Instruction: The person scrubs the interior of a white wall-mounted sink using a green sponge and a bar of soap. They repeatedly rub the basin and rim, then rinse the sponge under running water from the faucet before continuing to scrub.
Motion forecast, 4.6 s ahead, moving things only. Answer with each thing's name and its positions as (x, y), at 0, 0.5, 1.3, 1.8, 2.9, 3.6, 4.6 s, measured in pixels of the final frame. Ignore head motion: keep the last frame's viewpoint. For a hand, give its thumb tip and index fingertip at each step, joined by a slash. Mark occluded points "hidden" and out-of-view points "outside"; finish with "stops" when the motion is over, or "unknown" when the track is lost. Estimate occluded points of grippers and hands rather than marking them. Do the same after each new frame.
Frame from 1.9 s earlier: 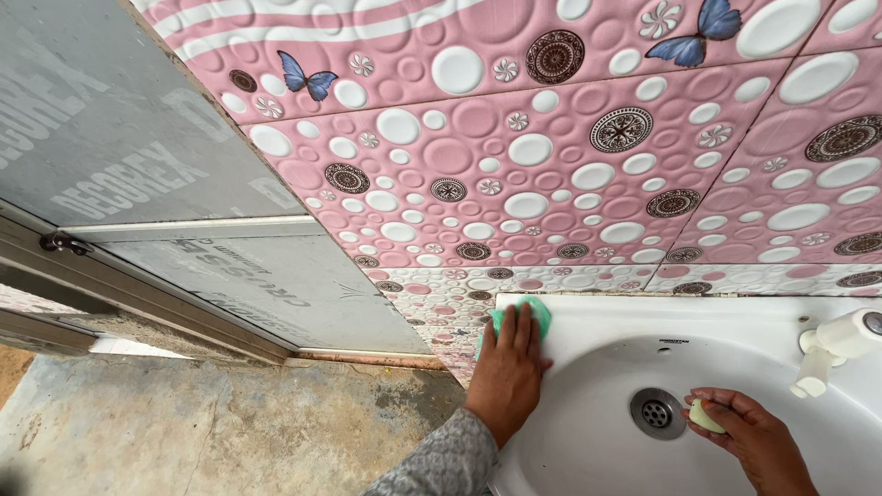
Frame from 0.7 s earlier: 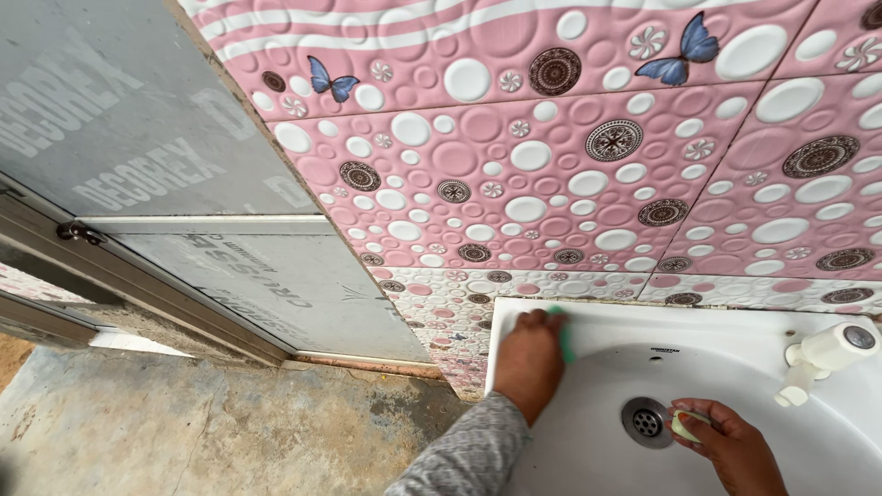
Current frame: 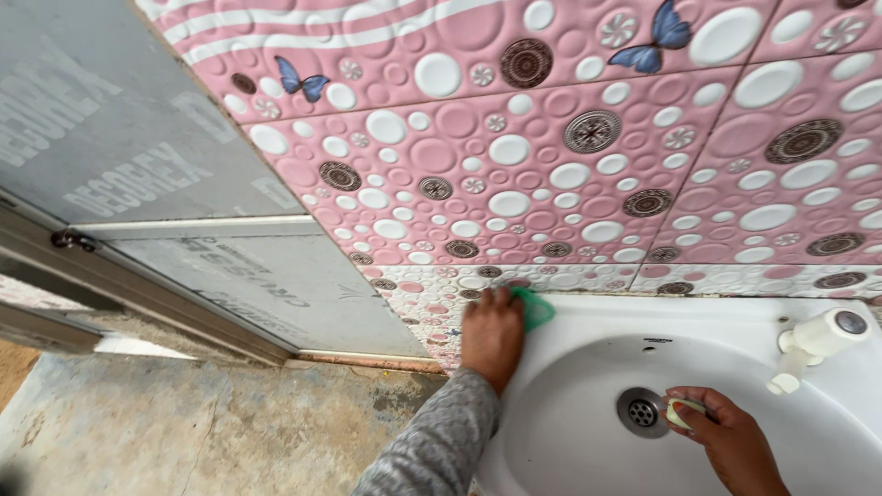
green mesh scrubbing sponge: (531, 309) (566, 335) (554, 338) (539, 329) (526, 371) (546, 477) (572, 481)
pale yellow-green soap bar: (682, 412) (686, 415) (692, 422) (684, 424) (663, 424) (660, 426) (859, 384)
left hand: (514, 318)/(515, 309) (554, 359)/(551, 339) (533, 332)/(541, 335) (513, 341)/(527, 327) (507, 387)/(517, 369) outside (555, 483)/(544, 478)
right hand: (683, 407)/(670, 398) (686, 407)/(675, 398) (687, 410)/(675, 403) (678, 417)/(671, 411) (652, 422)/(650, 414) (654, 431)/(647, 408) (871, 411)/outside

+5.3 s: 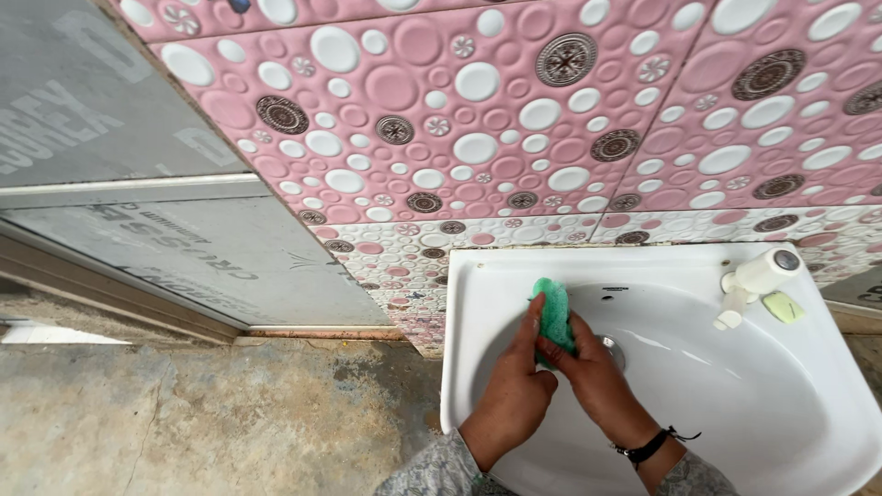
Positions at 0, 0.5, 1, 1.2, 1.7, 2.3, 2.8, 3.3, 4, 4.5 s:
green mesh scrubbing sponge: (553, 314) (479, 285) (481, 298) (476, 317) (475, 323) (475, 289) (480, 270) (473, 272) (504, 315) (468, 316)
left hand: (546, 373)/(535, 295) (445, 329)/(453, 312) (442, 326)/(452, 316) (446, 328)/(453, 319) (442, 336)/(442, 306) (445, 344)/(435, 313) (451, 325)/(450, 316) (438, 326)/(445, 315) (438, 321)/(431, 298) (449, 324)/(444, 304)
right hand: (545, 339)/(540, 308) (498, 336)/(476, 297) (485, 304)/(483, 286) (479, 331)/(477, 316) (473, 347)/(480, 305) (491, 305)/(477, 292) (494, 282)/(483, 270) (487, 291)/(476, 279) (496, 286)/(486, 287) (466, 340)/(459, 302)

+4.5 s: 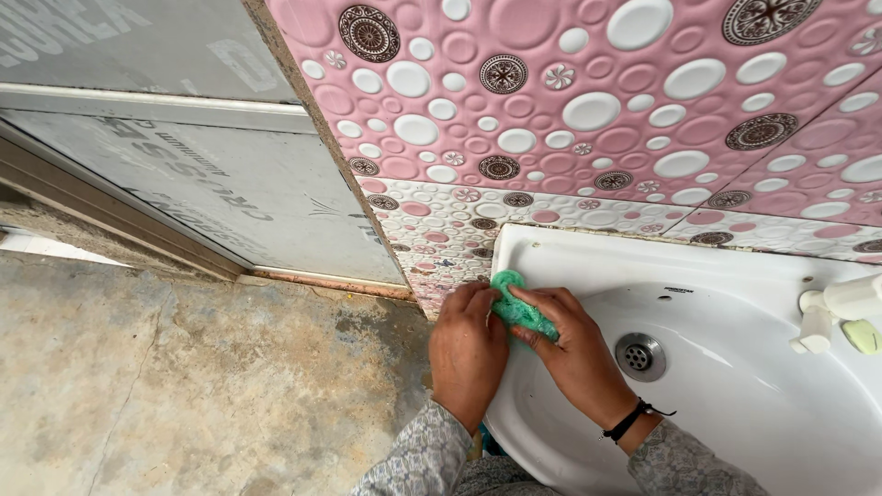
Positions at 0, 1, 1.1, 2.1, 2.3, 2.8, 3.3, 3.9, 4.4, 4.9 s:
green mesh scrubbing sponge: (520, 307) (521, 263) (523, 286) (523, 278) (531, 265) (535, 284) (541, 280) (541, 246) (536, 247) (543, 253)
left hand: (496, 312)/(493, 290) (505, 259)/(506, 248) (504, 285)/(505, 272) (502, 274)/(509, 267) (509, 259)/(512, 252) (517, 262)/(518, 255) (518, 286)/(518, 282) (524, 254)/(527, 243) (519, 248)/(522, 239) (523, 260)/(527, 255)
right hand: (515, 333)/(511, 290) (539, 274)/(524, 251) (540, 296)/(522, 273) (540, 277)/(524, 265) (544, 262)/(533, 252) (549, 272)/(534, 252) (550, 288)/(543, 268) (549, 269)/(538, 226) (546, 265)/(537, 234) (557, 278)/(546, 256)

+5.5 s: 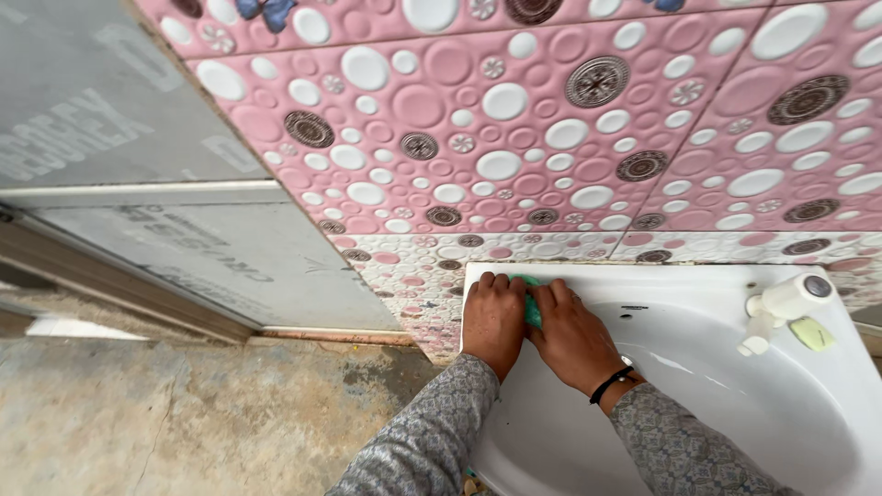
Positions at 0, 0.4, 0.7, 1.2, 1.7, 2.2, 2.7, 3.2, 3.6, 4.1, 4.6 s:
green mesh scrubbing sponge: (531, 303) (631, 330) (549, 316) (600, 310) (635, 355) (621, 359) (591, 347) (562, 361) (557, 371) (495, 318) (497, 327)
left hand: (512, 312)/(517, 298) (611, 331)/(619, 305) (526, 314)/(526, 288) (563, 316)/(566, 294) (607, 363)/(618, 349) (599, 403)/(629, 360) (575, 364)/(579, 330) (550, 375)/(552, 346) (543, 382)/(546, 354) (483, 335)/(485, 303) (482, 347)/(493, 325)
right hand: (531, 331)/(535, 300) (612, 351)/(632, 313) (564, 365)/(571, 326) (662, 347)/(622, 334) (645, 348)/(620, 348) (608, 371)/(585, 350) (619, 367)/(661, 315) (618, 367)/(651, 305) (631, 362)/(645, 299) (599, 406)/(592, 358) (561, 394)/(560, 385)

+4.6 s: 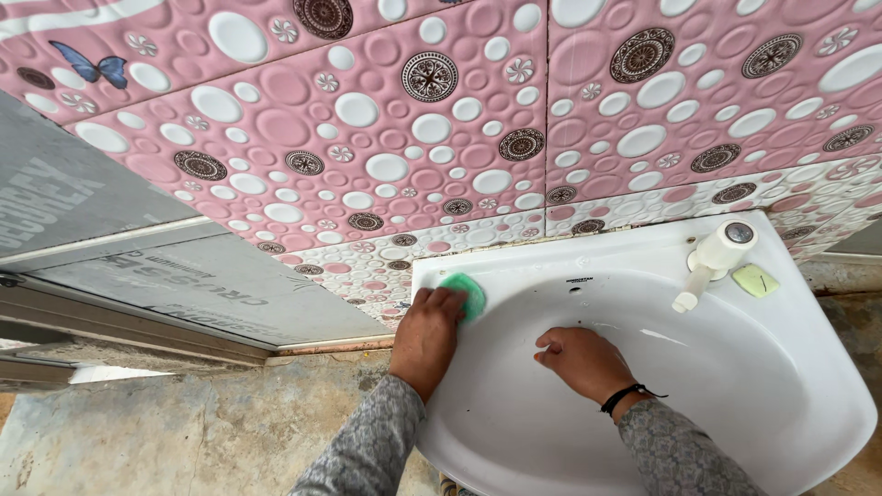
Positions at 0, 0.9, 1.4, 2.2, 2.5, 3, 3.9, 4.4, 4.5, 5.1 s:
green mesh scrubbing sponge: (463, 296) (552, 452) (515, 399) (541, 399) (495, 400) (478, 408) (488, 368) (491, 332) (524, 295) (542, 298)
left hand: (455, 318)/(464, 296) (525, 466)/(536, 454) (519, 436)/(526, 421) (520, 364)/(513, 344) (459, 321)/(461, 312) (452, 330)/(461, 324) (454, 329)/(463, 324) (454, 322)/(463, 317) stops
right hand: (540, 355)/(543, 346) (542, 355)/(542, 344) (543, 355)/(542, 346) (538, 363)/(541, 351) (502, 417)/(498, 383) (512, 421)/(485, 383) (501, 365)/(505, 355) (505, 326)/(510, 324) (528, 293)/(533, 296) (548, 299)/(551, 300)

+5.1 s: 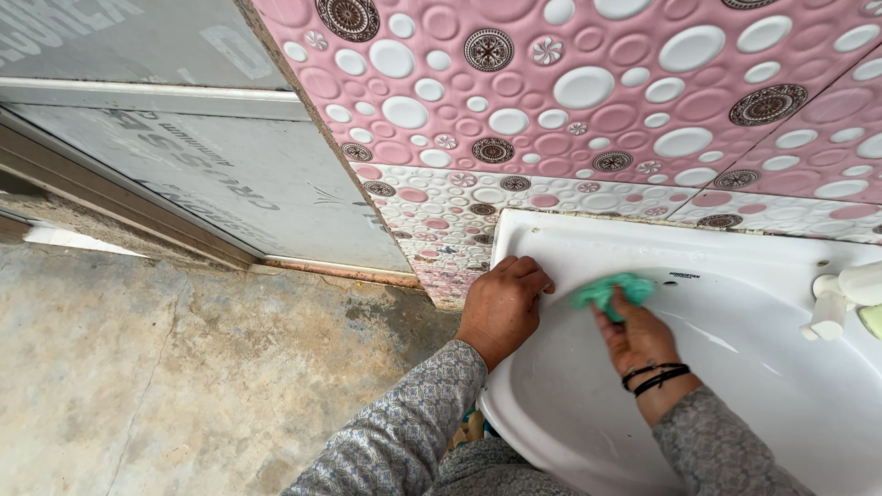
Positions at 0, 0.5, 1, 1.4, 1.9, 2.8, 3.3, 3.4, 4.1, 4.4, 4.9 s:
green mesh scrubbing sponge: (612, 292) (589, 296) (608, 262) (630, 253) (584, 251) (557, 250) (542, 268) (538, 276) (536, 254) (539, 318) (537, 332)
left hand: (532, 296)/(545, 294) (532, 294)/(545, 291) (531, 296)/(541, 292) (530, 295)/(540, 291) (525, 284)/(539, 264) (520, 271)/(528, 233) (522, 272)/(526, 232) (523, 272)/(526, 229) (508, 261)/(517, 218) (528, 245)/(507, 217) (532, 255)/(520, 240)
right hand: (614, 294)/(610, 295) (601, 295)/(600, 291) (600, 276)/(625, 262) (624, 262)/(642, 238) (580, 269)/(586, 248) (558, 270)/(564, 243) (543, 283)/(550, 258) (542, 286)/(546, 263) (539, 275)/(541, 252) (529, 325)/(533, 307) (525, 336)/(529, 317)

